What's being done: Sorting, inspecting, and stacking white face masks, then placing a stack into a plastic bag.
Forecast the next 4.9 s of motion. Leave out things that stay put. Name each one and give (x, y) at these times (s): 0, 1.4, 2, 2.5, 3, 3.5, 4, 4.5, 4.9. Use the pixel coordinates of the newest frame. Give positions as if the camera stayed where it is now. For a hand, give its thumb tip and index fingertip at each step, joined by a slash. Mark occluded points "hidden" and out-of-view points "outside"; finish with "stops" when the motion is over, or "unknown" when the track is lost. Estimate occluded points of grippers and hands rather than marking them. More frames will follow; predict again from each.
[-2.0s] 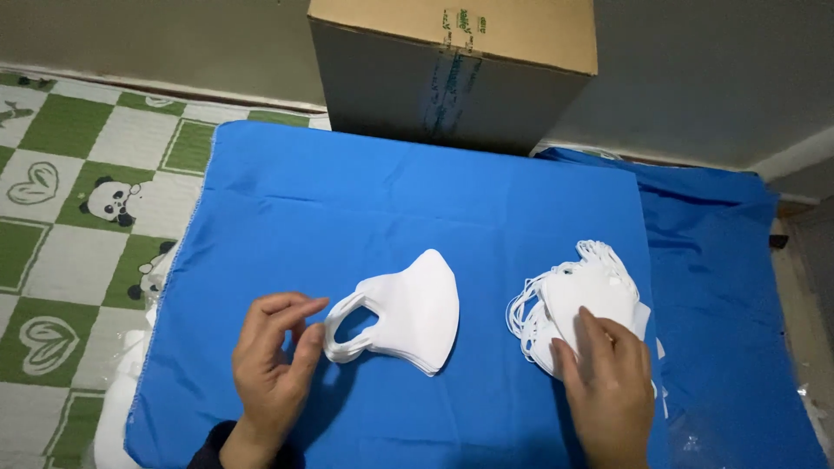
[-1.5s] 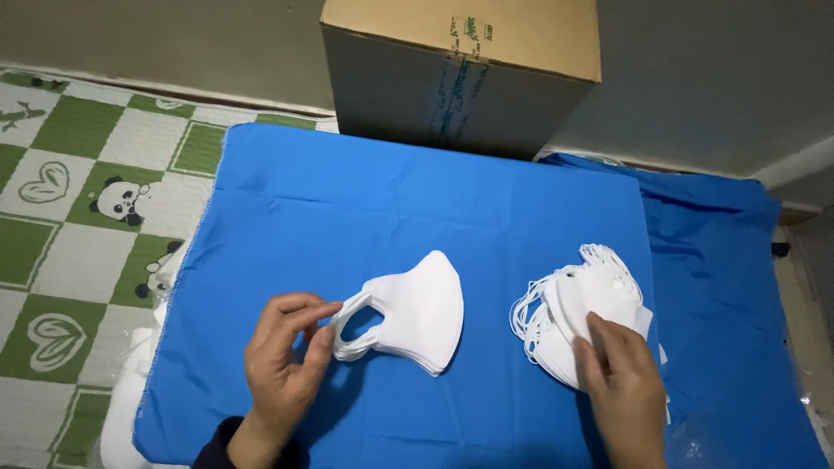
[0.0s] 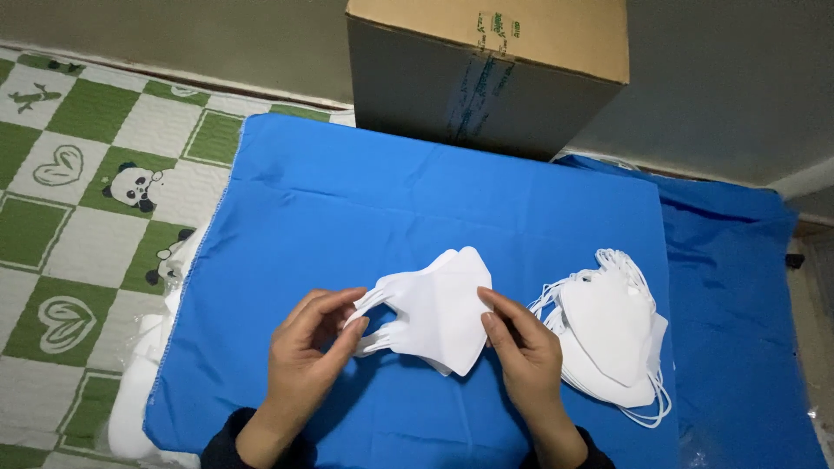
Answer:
white face mask: (607, 323) (607, 323) (620, 316) (644, 335) (481, 413) (452, 321) (443, 306) (434, 310) (434, 311)
left hand: (366, 327)/(366, 294) (354, 316)/(353, 295) (351, 321)/(355, 299) (354, 325)/(356, 301) (368, 424)/(413, 315) (374, 331)/(379, 304) (372, 319)/(371, 291) (376, 322)/(376, 287) (370, 320)/(374, 285)
right hand: (484, 321)/(483, 292) (565, 342)/(592, 309) (592, 349)/(610, 323) (666, 371)/(667, 341) (515, 467)/(511, 431) (494, 331)/(492, 307) (482, 315)/(478, 292) (469, 321)/(467, 297) (469, 322)/(466, 297)

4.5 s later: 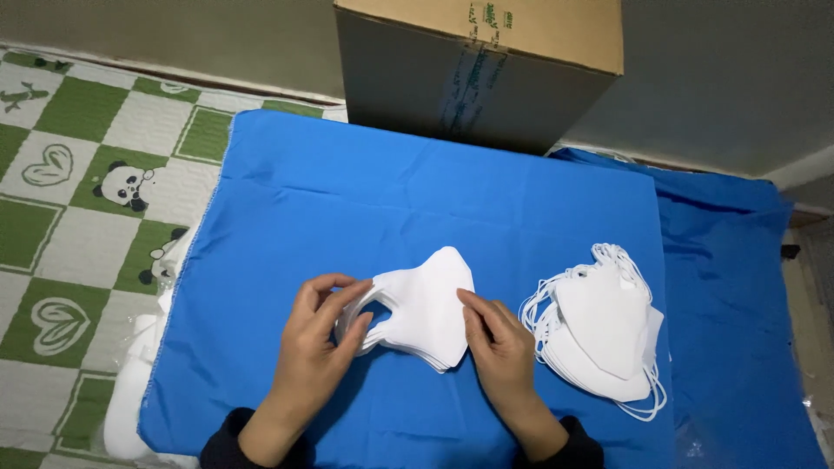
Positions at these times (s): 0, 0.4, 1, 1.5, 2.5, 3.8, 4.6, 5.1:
stack of white face masks: (424, 315) (424, 315) (424, 315) (424, 315) (447, 325) (440, 316) (452, 414) (454, 410)
white face mask: (427, 306) (427, 307) (514, 302) (615, 317) (628, 323) stops
left hand: (369, 319)/(369, 284) (363, 317)/(367, 281) (380, 315)/(372, 279) (384, 317)/(372, 278) (431, 352)/(431, 312) (434, 303)/(417, 274) (442, 417)/(439, 368) (449, 418)/(447, 379)
right hand: (464, 316)/(462, 292) (464, 317)/(460, 292) (551, 335)/(555, 313) (609, 363)/(623, 332) (460, 372)/(485, 299) (457, 359)/(484, 303) (461, 421)/(478, 358) (455, 419)/(476, 364)

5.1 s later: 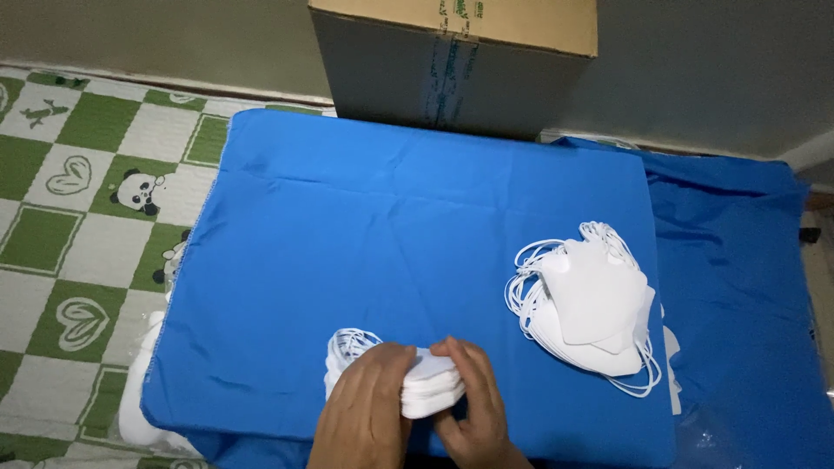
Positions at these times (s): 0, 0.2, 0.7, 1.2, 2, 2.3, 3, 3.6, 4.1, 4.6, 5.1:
left hand: (417, 391)/(411, 351) (417, 386)/(403, 331) (418, 377)/(403, 319) (410, 383)/(408, 326) (409, 392)/(414, 355) (406, 388)/(410, 352) (407, 393)/(409, 359) (420, 400)/(381, 333) (426, 387)/(398, 332) (427, 387)/(403, 335) (426, 388)/(414, 347)
right hand: (429, 397)/(445, 341) (433, 396)/(446, 327) (427, 392)/(437, 329) (434, 400)/(439, 330) (429, 398)/(453, 320) (438, 405)/(448, 321) (431, 400)/(428, 343) (439, 402)/(433, 357) (441, 396)/(437, 348) (432, 409)/(449, 337) (438, 410)/(453, 338)

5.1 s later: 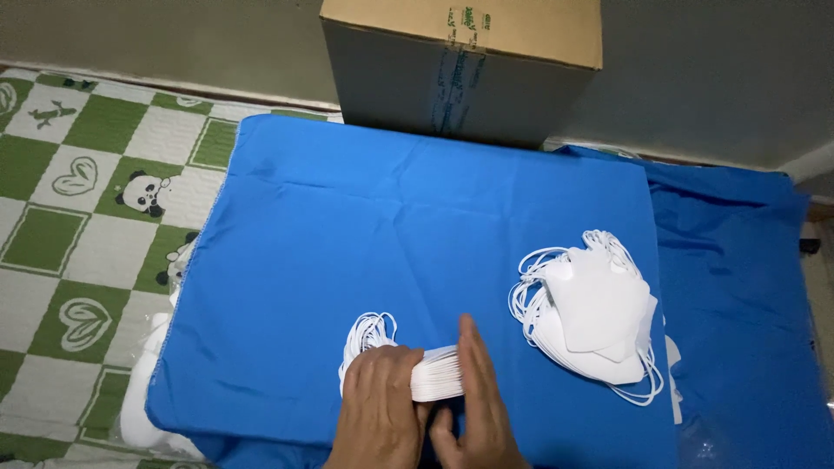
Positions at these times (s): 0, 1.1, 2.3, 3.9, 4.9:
stack of white face masks: (424, 374) (433, 386) (431, 387) (441, 335) (441, 335)
left hand: (431, 392)/(421, 351) (428, 398)/(423, 370) (428, 405)/(417, 365) (367, 367)/(364, 337) (354, 363)/(356, 325)
right hand: (443, 414)/(459, 342) (454, 410)/(474, 328) (452, 411)/(446, 364) unknown

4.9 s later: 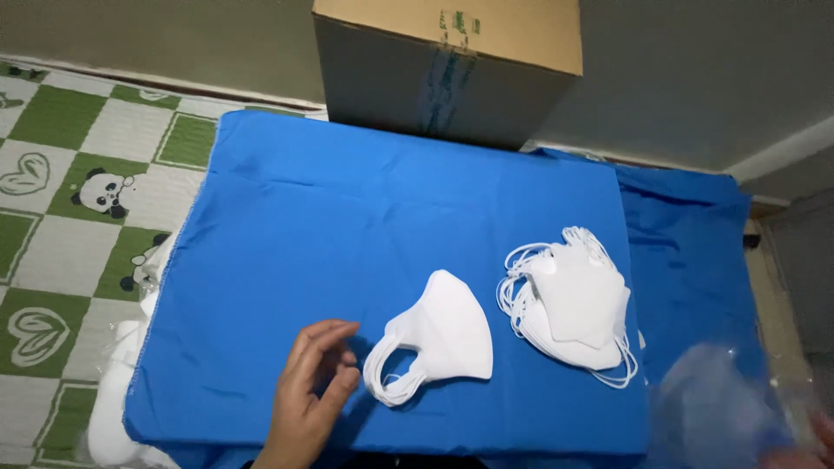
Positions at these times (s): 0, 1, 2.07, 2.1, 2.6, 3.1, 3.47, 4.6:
stack of white face masks: (440, 335) (440, 335) (440, 335) (440, 335) (440, 335) (436, 342) (423, 350) (410, 307)
clear plastic bag: (714, 406) (594, 414) (380, 234) (377, 233) (385, 236) (379, 237) (384, 233) (389, 229)
left hand: (358, 373)/(359, 334) (503, 382)/(507, 345) (369, 297)/(370, 297) (365, 301)/(371, 296) (381, 290)/(373, 228) (350, 283)/(365, 235) (360, 271)/(356, 269) (373, 290)/(370, 279)
right hand: (768, 457)/(789, 401) (716, 402)/(688, 373) unknown

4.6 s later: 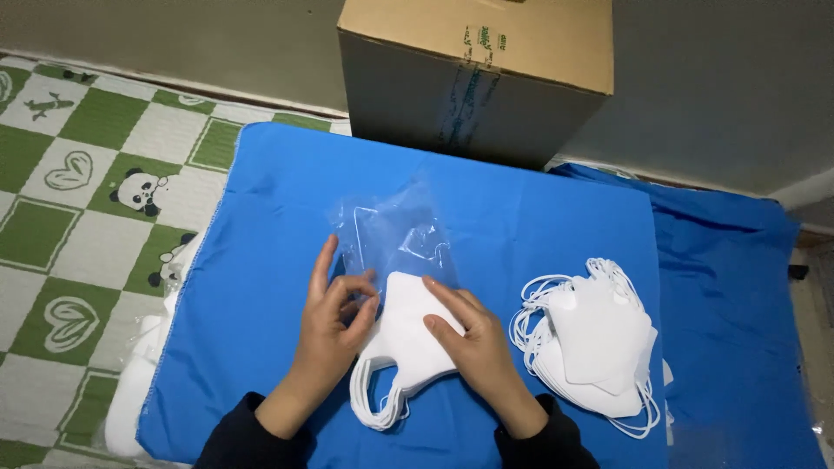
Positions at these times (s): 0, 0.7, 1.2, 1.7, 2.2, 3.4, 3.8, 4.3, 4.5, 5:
stack of white face masks: (410, 335) (402, 330) (389, 335) (388, 340) (390, 340) (399, 312) (394, 325) stops
clear plastic bag: (395, 245) (393, 249) (386, 263) (388, 266) (385, 269) (392, 274) (395, 290) (399, 309) (400, 319) (409, 332)
left hand: (376, 309)/(374, 298) (382, 318)/(334, 263) (370, 321)/(323, 267) (363, 338)/(339, 283) (350, 344)/(327, 278) (371, 366)/(344, 312) (370, 364)/(382, 349) (392, 402)/(403, 392) (405, 422)/(418, 410) (338, 316)/(332, 292)
right hand: (427, 323)/(427, 280) (406, 373)/(412, 298) (418, 342)/(393, 305) (419, 335)/(397, 305) (421, 340)/(401, 301) (427, 324)/(385, 289) (425, 337)/(389, 300) (426, 331)/(386, 287) (421, 334)/(381, 290) (416, 333)/(370, 296)

